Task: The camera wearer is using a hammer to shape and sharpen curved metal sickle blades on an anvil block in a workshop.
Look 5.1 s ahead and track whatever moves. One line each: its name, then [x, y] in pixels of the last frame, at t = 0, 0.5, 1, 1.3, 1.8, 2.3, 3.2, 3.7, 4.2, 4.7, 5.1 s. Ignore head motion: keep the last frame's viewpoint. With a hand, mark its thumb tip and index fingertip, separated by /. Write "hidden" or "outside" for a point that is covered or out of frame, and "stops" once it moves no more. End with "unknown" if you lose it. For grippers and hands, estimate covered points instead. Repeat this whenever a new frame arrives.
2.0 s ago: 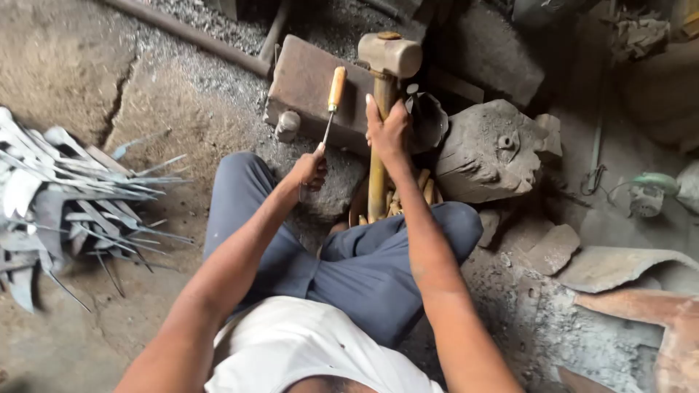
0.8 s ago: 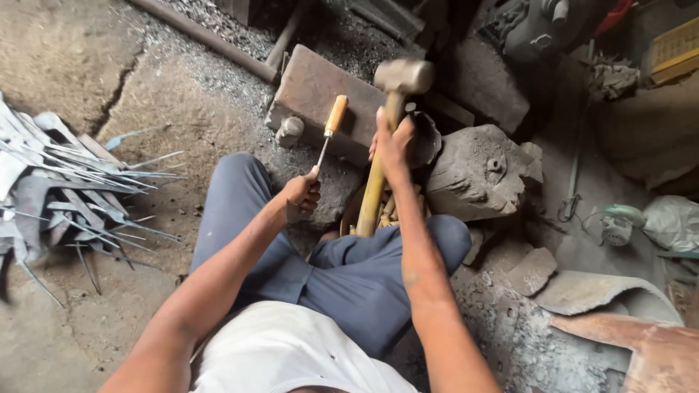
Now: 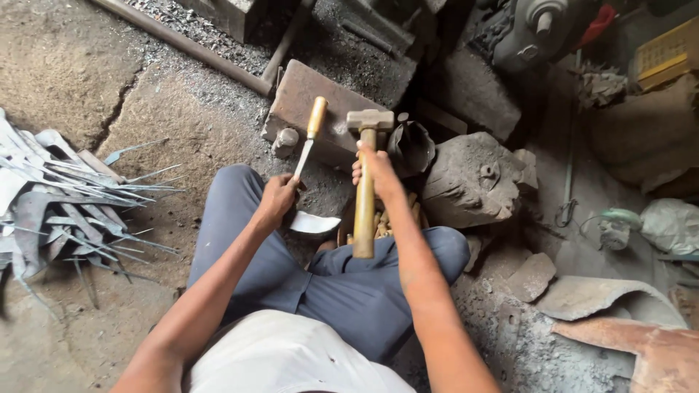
sledge hammer with yellow bamboo handle: [367, 169] [364, 171] [366, 174] [366, 174] [363, 174] [369, 158] [387, 120] [360, 154] [361, 180] [367, 172] [527, 138]
sickle with wooden handle: [301, 164] [291, 148] [297, 138] [307, 143] [298, 140] [316, 149] [322, 154] [319, 153] [320, 120] [329, 127] [333, 125]
left hand: [298, 176]/[305, 191] [282, 163]/[293, 170] [282, 137]/[289, 159] [291, 167]/[294, 172] [295, 161]/[312, 163] [312, 177]/[303, 180] [312, 173]/[312, 193] [308, 173]/[304, 193] [313, 146]/[302, 151] [311, 157]/[308, 156] [311, 158]/[309, 157]
right hand: [358, 142]/[359, 156] [356, 142]/[376, 123] [298, 188]/[305, 193] [303, 173]/[303, 182] [361, 163]/[373, 161] [359, 150]/[366, 155] [370, 126]/[375, 138] [352, 160]/[362, 159] [348, 181]/[358, 178] [351, 178]/[359, 175] [427, 120]/[433, 121]

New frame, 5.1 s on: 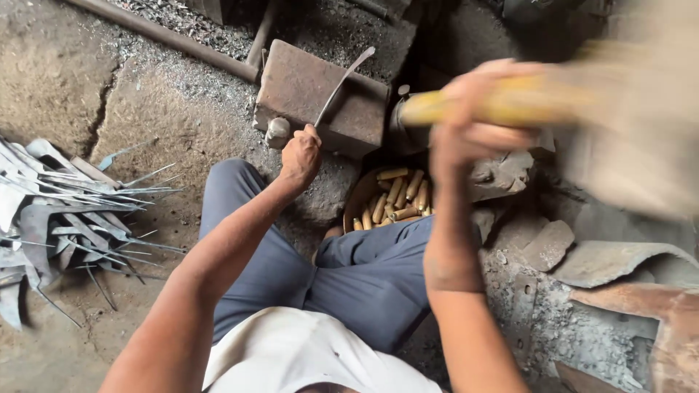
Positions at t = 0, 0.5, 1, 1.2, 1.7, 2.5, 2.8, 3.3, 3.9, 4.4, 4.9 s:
sledge hammer with yellow bamboo handle: [535, 100] [417, 103] [362, 176] [377, 160] [374, 131] [381, 146] [388, 123] [417, 111] [362, 151] [383, 128] [388, 126]
sickle with wooden handle: [329, 103] [327, 103] [325, 118] [332, 140] [329, 144] [320, 147] [319, 145] [310, 143] [306, 150] [303, 145] [297, 138]
left hand: [310, 140]/[307, 139] [310, 139]/[308, 139] [315, 149]/[312, 150] [336, 174]/[321, 168] [334, 163]/[334, 179] [326, 172]/[325, 188] [327, 169]/[325, 185] [322, 169]/[320, 185] [317, 173]/[316, 188] [316, 169]/[315, 186] [306, 161]/[303, 177]
right hand: [425, 90]/[430, 90] [381, 109]/[382, 126] [352, 177]/[362, 173] [360, 164]/[370, 164] [354, 149]/[362, 149] [365, 153]/[378, 156] [356, 149]/[366, 149] [393, 120]/[398, 125] [357, 154]/[365, 155] [366, 146]/[373, 147] [372, 139]/[380, 137]

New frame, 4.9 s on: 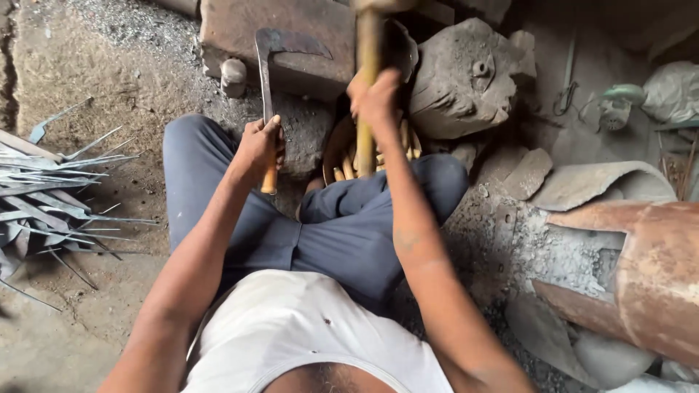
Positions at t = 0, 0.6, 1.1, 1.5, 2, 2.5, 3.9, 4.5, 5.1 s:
sledge hammer with yellow bamboo handle: [369, 68] [351, 96] [353, 99] [391, 62] [362, 110] [386, 52] [339, 43] [337, 101] [331, 105]
sickle with wooden handle: [265, 87] [264, 87] [261, 81] [258, 80] [278, 71] [293, 88] [308, 94] [276, 88] [228, 77]
left hand: [279, 115]/[277, 134] [278, 114]/[274, 135] [277, 108]/[273, 128] [274, 107]/[270, 127] [277, 111]/[265, 123] [287, 116]/[296, 137] [296, 118]/[295, 143] [269, 120]/[273, 127] [227, 113]/[248, 130]
right hand: [352, 84]/[361, 82] [341, 111]/[353, 106] [357, 93]/[364, 99] [367, 96]/[375, 96] [351, 120]/[359, 111] [356, 67]/[368, 65] [325, 71]/[340, 75] [320, 108]/[327, 109] [316, 103]/[335, 92]

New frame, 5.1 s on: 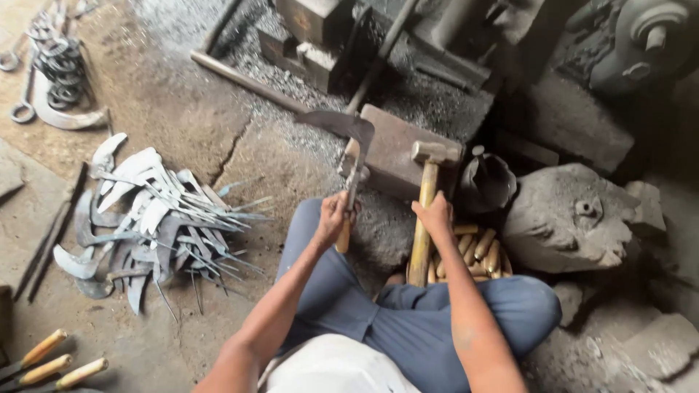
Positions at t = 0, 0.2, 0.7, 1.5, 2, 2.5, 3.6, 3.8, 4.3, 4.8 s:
sledge hammer with yellow bamboo handle: [426, 205] [423, 197] [394, 187] [394, 187] [394, 187] [394, 187] [416, 197] [418, 187] [461, 151] [434, 186]
sickle with wooden handle: [356, 169] [354, 159] [321, 152] outside outside outside hidden hidden hidden hidden
curved sickle blade with bare tang: hidden hidden hidden hidden hidden [182, 219] [358, 161] [371, 155] [382, 161] [385, 159]
left hand: [347, 194]/[357, 210] [351, 204]/[346, 185] [335, 177]/[340, 189] [50, 333]/[49, 341] [167, 221]/[145, 220] [170, 248]/[163, 250] [354, 186]/[355, 197] [374, 183]/[376, 192] stops
right hand: [414, 204]/[432, 198] [406, 185]/[423, 170] [348, 254]/[352, 241] [370, 215]/[372, 199] [376, 210]/[379, 196] [378, 206]/[380, 193] [410, 189]/[415, 193] [407, 192]/[413, 197] [420, 183]/[431, 178] [422, 196]/[431, 194]

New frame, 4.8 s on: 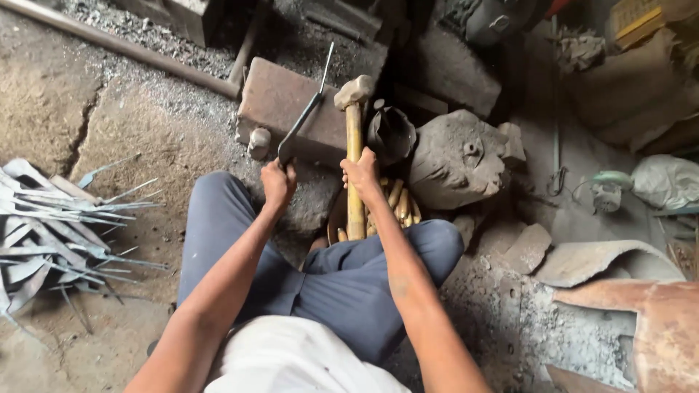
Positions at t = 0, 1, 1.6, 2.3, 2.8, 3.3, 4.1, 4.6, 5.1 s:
sledge hammer with yellow bamboo handle: [355, 151] [362, 165] [386, 150] [388, 123] [360, 166] [366, 178] [371, 172] [367, 164] [386, 152]
curved sickle blade with bare tang: [298, 124] [303, 129] [304, 136] [306, 130] [306, 135] [306, 167] [304, 180] [303, 180] [330, 155]
left hand: [293, 156]/[289, 162] [301, 160]/[297, 168] [298, 152]/[291, 165] [303, 154]/[288, 164] [304, 153]/[290, 167] [294, 192]/[287, 176] [297, 197]/[295, 191] [292, 203]/[288, 200] [316, 187]/[329, 160]
right hand: [342, 161]/[351, 158] [355, 174]/[364, 174] [365, 168]/[374, 167] [366, 146]/[374, 152] [354, 182]/[363, 182] [358, 155]/[362, 171] [367, 153]/[367, 173] [366, 140]/[361, 163] [391, 134]/[376, 156]

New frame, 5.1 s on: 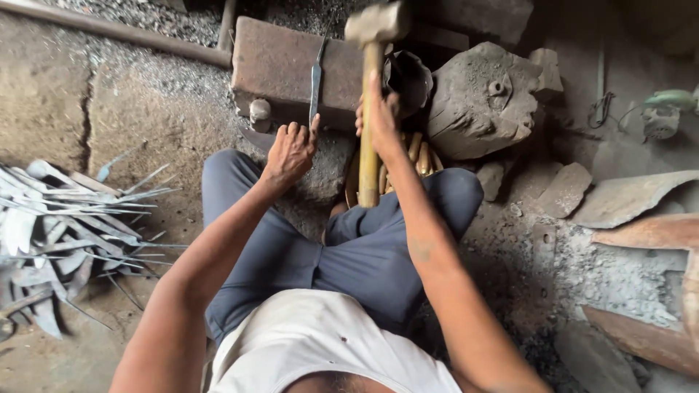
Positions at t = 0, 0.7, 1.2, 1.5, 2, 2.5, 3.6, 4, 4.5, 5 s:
sledge hammer with yellow bamboo handle: [371, 96] [358, 114] [355, 127] [355, 127] [355, 127] [355, 127] [355, 127] [355, 127] [355, 127] [345, 131]
curved sickle blade with bare tang: [313, 107] [300, 113] [272, 130] [277, 128] [283, 140] [288, 148] [337, 190] [342, 204] [295, 98] hidden
short wooden handle: hidden hidden hidden hidden hidden [468, 64] [465, 62] [446, 67] [309, 99] [295, 67]
left hand: [304, 144]/[313, 112] [297, 144]/[292, 123] [224, 134]/[273, 127] [231, 140]/[264, 145] [249, 157]/[272, 160] [235, 166]/[267, 161] [290, 227]/[308, 210] [294, 251]/[302, 231] [297, 107]/[278, 54] [329, 52]/[301, 66]
right hand: [375, 73]/[364, 101] [346, 92]/[351, 115] [386, 107]/[388, 127] [411, 137]/[410, 146] [406, 133]/[408, 136] [502, 50]/[492, 51] outside/[492, 25] outside/[475, 26] [294, 86]/[299, 82] [331, 121]/[332, 122]

